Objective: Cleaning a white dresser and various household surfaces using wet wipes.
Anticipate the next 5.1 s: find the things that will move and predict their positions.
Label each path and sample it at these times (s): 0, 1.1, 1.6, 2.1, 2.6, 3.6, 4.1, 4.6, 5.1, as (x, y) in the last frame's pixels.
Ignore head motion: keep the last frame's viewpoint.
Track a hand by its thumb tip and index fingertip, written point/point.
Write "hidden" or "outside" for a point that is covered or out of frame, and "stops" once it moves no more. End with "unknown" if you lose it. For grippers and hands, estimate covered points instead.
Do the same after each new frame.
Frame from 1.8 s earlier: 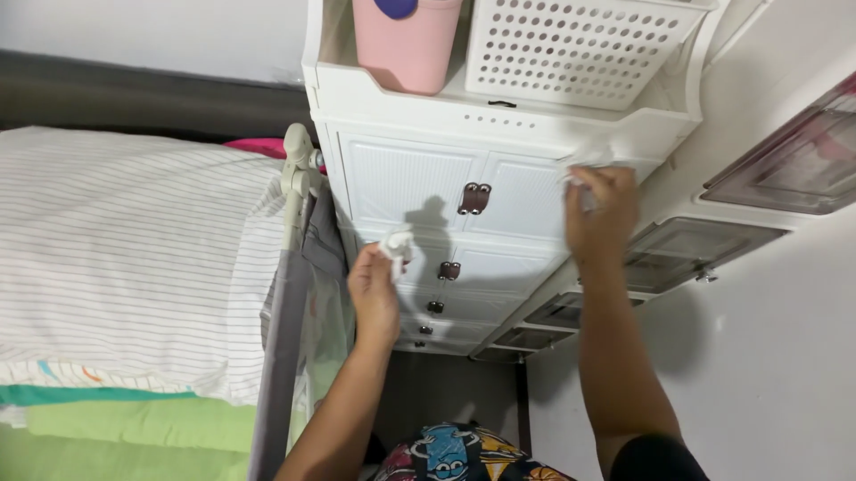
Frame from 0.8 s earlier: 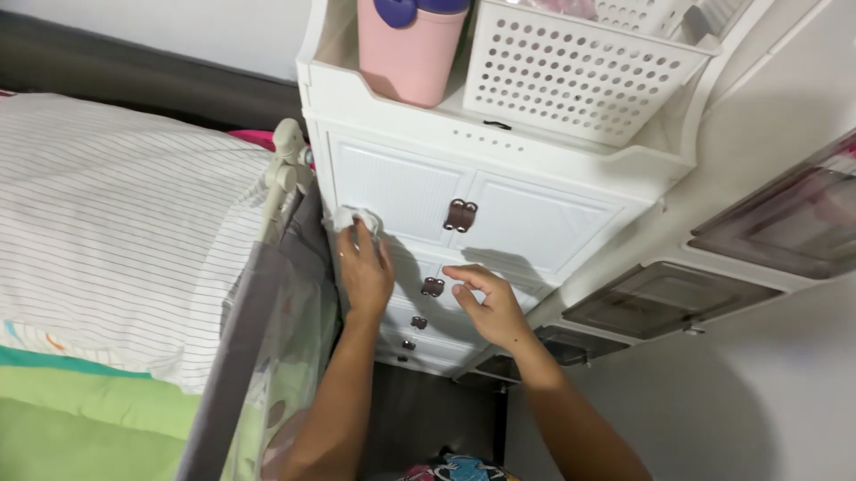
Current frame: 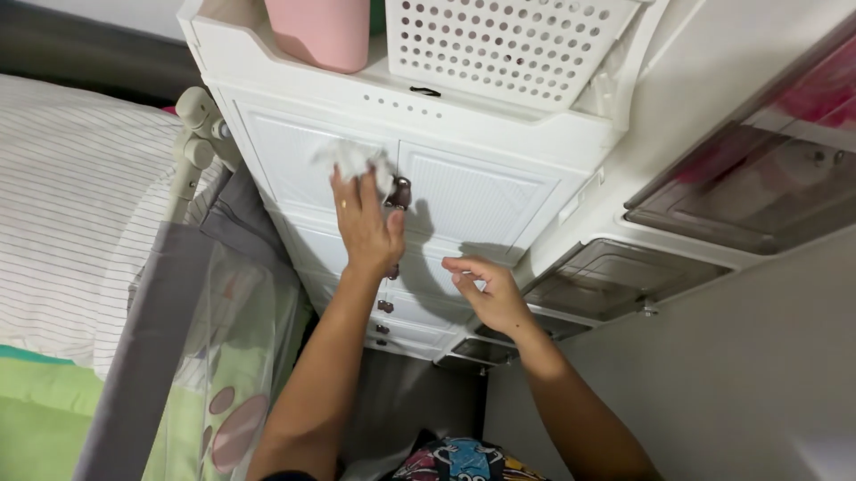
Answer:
white wet wipe: (356, 159) (481, 252) (239, 213) (280, 219) (339, 255) (373, 280) (365, 279) (377, 320) (361, 353)
left hand: (398, 203)/(367, 167) (486, 300)/(493, 269) (287, 216)/(247, 206) (319, 235)/(291, 219) (362, 273)/(336, 251) (411, 294)/(390, 266) (365, 284)/(358, 270) (375, 321)/(370, 311) (356, 357)/(352, 352)
right hand: (454, 276)/(445, 262) (488, 332)/(481, 321) (448, 328)/(442, 312) (398, 343)/(395, 329) (387, 338)/(386, 324) (429, 330)/(427, 318) (395, 327)/(395, 316) (411, 372)/(415, 363) (398, 360)/(403, 357)

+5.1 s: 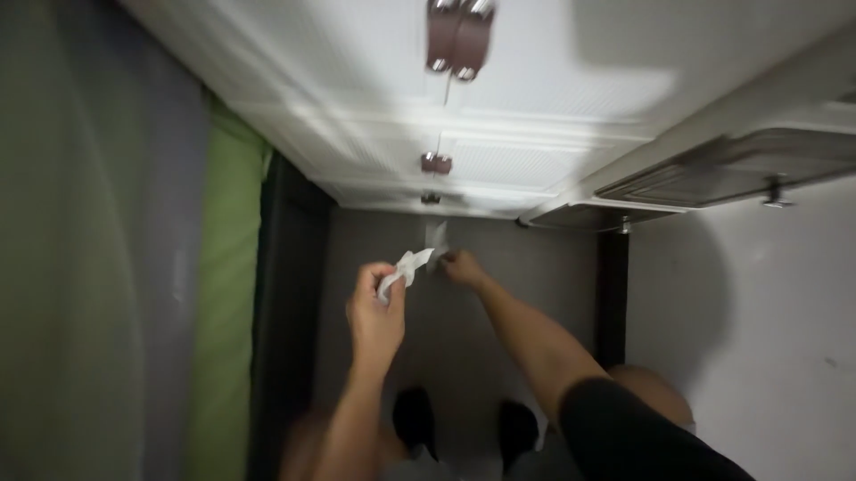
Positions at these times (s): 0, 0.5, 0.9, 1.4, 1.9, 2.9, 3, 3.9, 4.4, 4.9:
white wet wipe: (407, 269) (480, 214) hidden outside outside (277, 152) (240, 85) (511, 103) (680, 117) (452, 172)
left hand: (400, 276)/(393, 267) (468, 212)/(467, 183) unknown
right hand: (440, 258)/(445, 253) (555, 194)/(526, 187) (609, 231)/(575, 224) (630, 240)/(594, 232) (599, 260)/(567, 254) (541, 254)/(516, 253) (538, 254)/(513, 251) (536, 251)/(513, 248) (583, 276)/(557, 268) (590, 275)/(566, 269)

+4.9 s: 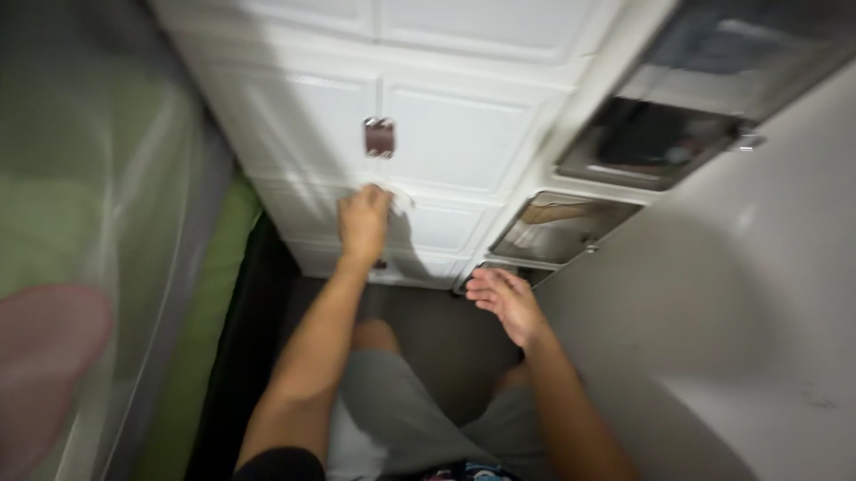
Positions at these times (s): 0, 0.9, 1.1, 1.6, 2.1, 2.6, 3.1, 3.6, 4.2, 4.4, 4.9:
white wet wipe: (397, 202) (356, 195) (352, 228) (429, 205) (453, 244) (413, 258) (407, 258) (330, 245) (408, 263) (496, 249) (725, 211)
left hand: (382, 210)/(388, 197) (340, 187)/(330, 180) (340, 220)/(335, 215) (427, 203)/(416, 210) (447, 240)/(442, 243) (403, 257)/(400, 253) (400, 248)/(399, 247) (324, 237)/(326, 238) (403, 261)/(395, 251) (493, 251)/(490, 239) (687, 224)/(717, 211)
right hand: (491, 274)/(477, 274) (451, 275)/(438, 281) (455, 275)/(442, 280) (471, 289)/(457, 291) (466, 282)/(455, 282) (459, 282)/(448, 284) (435, 268)/(427, 271) (436, 268)/(428, 271) (428, 289)/(436, 272) (496, 263)/(505, 243) (706, 235)/(741, 223)

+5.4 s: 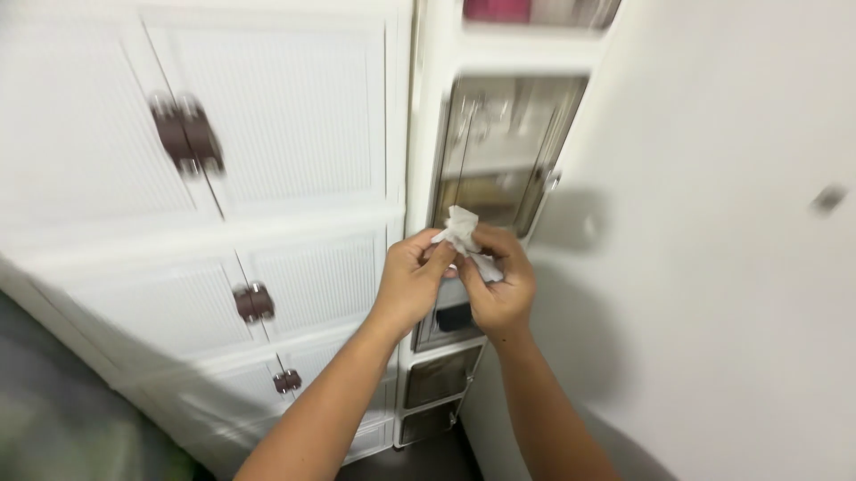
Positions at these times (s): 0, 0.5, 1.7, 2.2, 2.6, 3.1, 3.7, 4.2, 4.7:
white wet wipe: (464, 238) outside outside outside outside (554, 29) (428, 109) (509, 160) (412, 125)
left hand: (453, 245)/(464, 244) (481, 76)/(472, 45) (290, 89)/(316, 76) (359, 90)/(381, 75) (360, 90)/(383, 81) (361, 128)/(382, 116) (341, 145)/(361, 135) (333, 161)/(353, 151) (337, 175)/(358, 167)
right hand: (464, 255)/(474, 235) outside outside outside outside (530, 64)/(554, 8) (442, 120)/(437, 79) (511, 160)/(518, 148) (398, 154)/(406, 115)

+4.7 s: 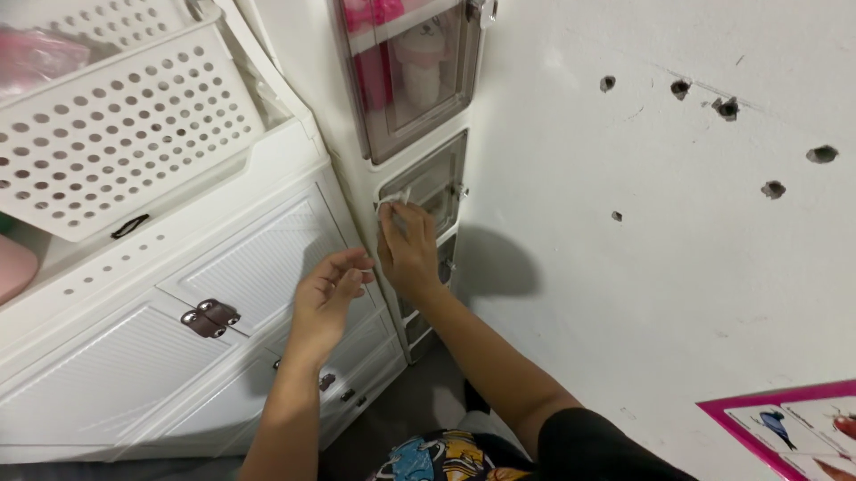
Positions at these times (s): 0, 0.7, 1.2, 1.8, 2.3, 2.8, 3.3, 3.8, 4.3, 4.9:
white wet wipe: (393, 203) (413, 228) (459, 167) (403, 270) (423, 259) (445, 239) (446, 251) (448, 238) (395, 262) (411, 303)
left hand: (357, 274)/(365, 255) (368, 286)/(372, 269) (373, 286)/(379, 269) (364, 290)/(370, 276) (337, 326)/(340, 311) (360, 353)/(363, 343) (401, 338)/(405, 329) (395, 364)/(400, 350) (406, 413)/(410, 392) (374, 451)/(376, 427)
right hand: (390, 228)/(388, 201) (415, 238)/(410, 219) (460, 175)/(460, 163) (399, 271)/(401, 261) (420, 254)/(427, 247) (442, 237)/(445, 233) (443, 251)/(444, 246) (444, 245)/(444, 233) (394, 261)/(392, 252) (409, 309)/(407, 302)

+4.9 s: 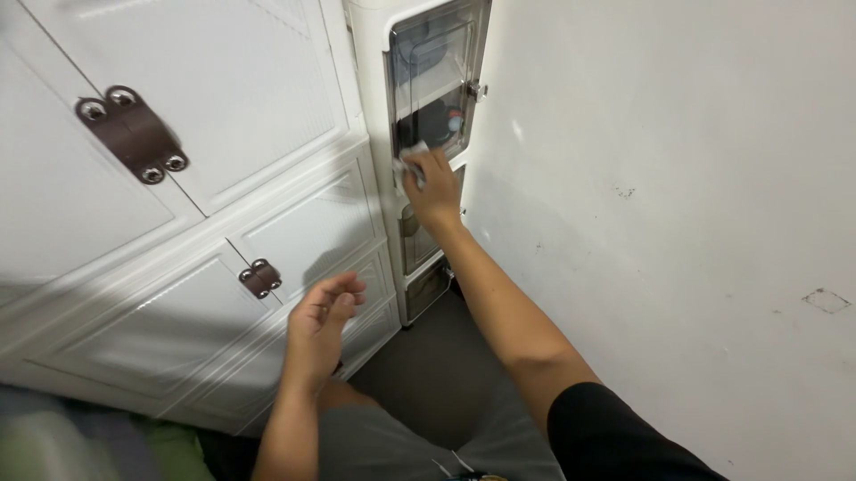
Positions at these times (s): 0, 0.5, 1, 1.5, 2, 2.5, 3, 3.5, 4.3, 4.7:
white wet wipe: (411, 164) (423, 179) (457, 154) (419, 177) (435, 184) (399, 218) (422, 234) (436, 215) (437, 242) (409, 251)
left hand: (350, 297)/(355, 278) (343, 282)/(349, 267) (346, 262)/(355, 251) (354, 257)/(362, 247) (354, 263)/(361, 253) (359, 267)/(366, 259) (368, 274)/(374, 266) (384, 267)/(390, 263) (390, 275)/(390, 267) (392, 274)/(392, 269)
right hand: (408, 173)/(407, 161) (425, 167)/(427, 161) (459, 154)/(461, 149) (416, 175)/(424, 167) (425, 189)/(436, 178) (395, 220)/(403, 211) (421, 228)/(419, 231) (439, 205)/(444, 204) (429, 224)/(428, 224) (411, 246)/(416, 245)

